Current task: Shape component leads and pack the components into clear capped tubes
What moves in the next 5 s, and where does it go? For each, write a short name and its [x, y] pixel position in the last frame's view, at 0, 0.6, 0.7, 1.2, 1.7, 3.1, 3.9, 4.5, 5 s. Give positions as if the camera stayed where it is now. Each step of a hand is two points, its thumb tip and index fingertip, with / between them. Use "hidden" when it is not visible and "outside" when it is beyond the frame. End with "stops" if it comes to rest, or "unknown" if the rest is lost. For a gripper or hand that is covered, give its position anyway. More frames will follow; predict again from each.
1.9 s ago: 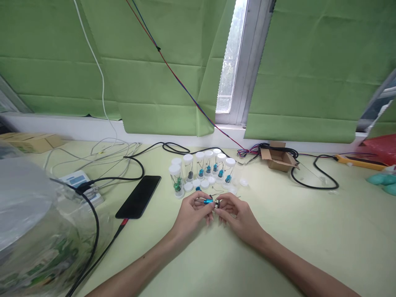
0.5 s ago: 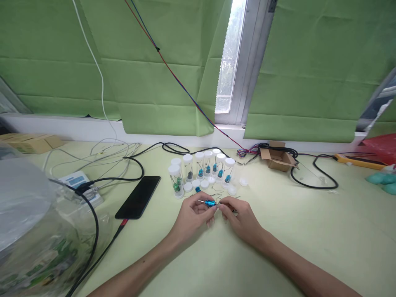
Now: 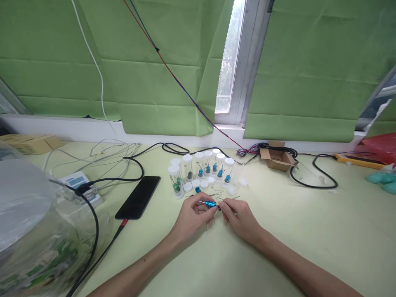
right hand: [221, 203]/[228, 219] [220, 207]/[216, 202] [220, 207]/[217, 203] [221, 204]/[221, 215] [222, 202]/[226, 219] [222, 204]/[229, 219] [220, 207]/[218, 203] [223, 203]/[227, 219] [222, 204]/[218, 200]

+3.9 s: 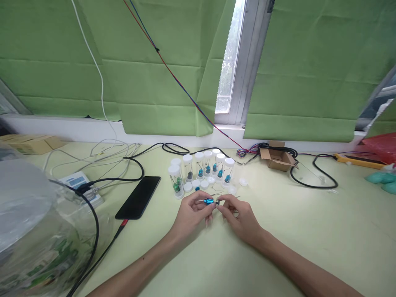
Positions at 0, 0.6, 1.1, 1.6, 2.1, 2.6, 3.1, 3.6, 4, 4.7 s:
right hand: [220, 207]/[218, 203] [223, 203]/[227, 219] [222, 204]/[218, 200] [220, 206]/[219, 206] [222, 203]/[227, 218] [220, 207]/[216, 199] [221, 206]/[218, 205] [222, 204]/[225, 218] [220, 207]/[216, 201] [221, 206]/[219, 209]

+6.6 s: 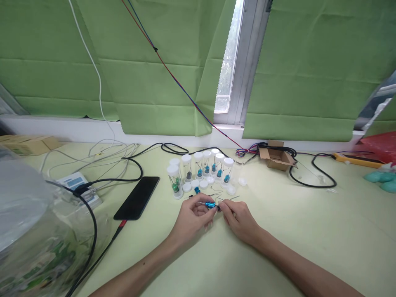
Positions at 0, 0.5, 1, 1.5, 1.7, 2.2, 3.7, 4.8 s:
right hand: [221, 204]/[225, 218] [219, 207]/[215, 202] [220, 204]/[218, 211] [221, 202]/[224, 216] [219, 207]/[216, 202] [220, 205]/[217, 205] [220, 206]/[217, 206] [219, 207]/[216, 201]

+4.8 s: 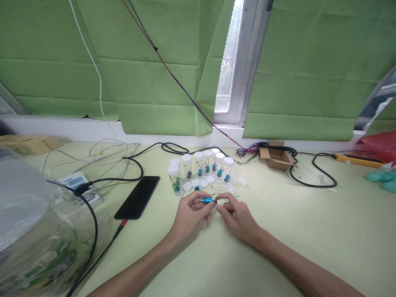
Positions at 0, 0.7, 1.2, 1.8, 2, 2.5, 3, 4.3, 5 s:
left hand: [215, 201]/[211, 200] [219, 207]/[214, 204] [220, 207]/[215, 204] [216, 203]/[213, 201] [217, 205]/[214, 202] [220, 208]/[215, 205] [217, 203]/[212, 202] [218, 204]/[214, 203] [220, 207]/[215, 205]
right hand: [219, 206]/[216, 201] [221, 203]/[221, 212] [222, 202]/[221, 214] [220, 206]/[216, 203] [220, 205]/[218, 206] [222, 203]/[222, 215] [219, 206]/[217, 203] [220, 205]/[217, 206] [221, 203]/[222, 215]

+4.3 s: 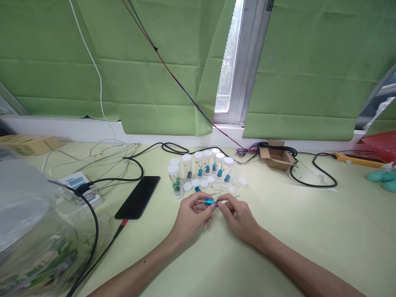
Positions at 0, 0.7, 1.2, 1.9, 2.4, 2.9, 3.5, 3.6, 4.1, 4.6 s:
right hand: [220, 205]/[218, 206] [221, 203]/[222, 215] [221, 203]/[220, 211] [220, 204]/[220, 212] [222, 203]/[223, 216] [219, 206]/[216, 199] [221, 204]/[219, 211] [222, 203]/[223, 215] [222, 202]/[221, 212] [219, 208]/[216, 202]

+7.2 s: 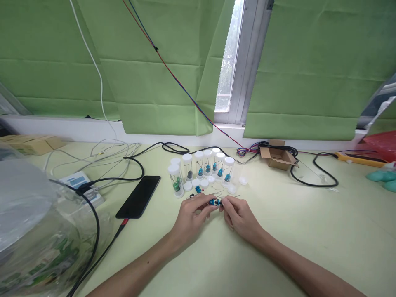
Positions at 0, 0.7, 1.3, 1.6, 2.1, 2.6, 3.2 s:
right hand: [222, 198]/[223, 213] [221, 204]/[219, 204] [223, 199]/[225, 213] [222, 201]/[220, 201] [222, 201]/[221, 206] [223, 198]/[225, 213] [222, 202]/[220, 204]

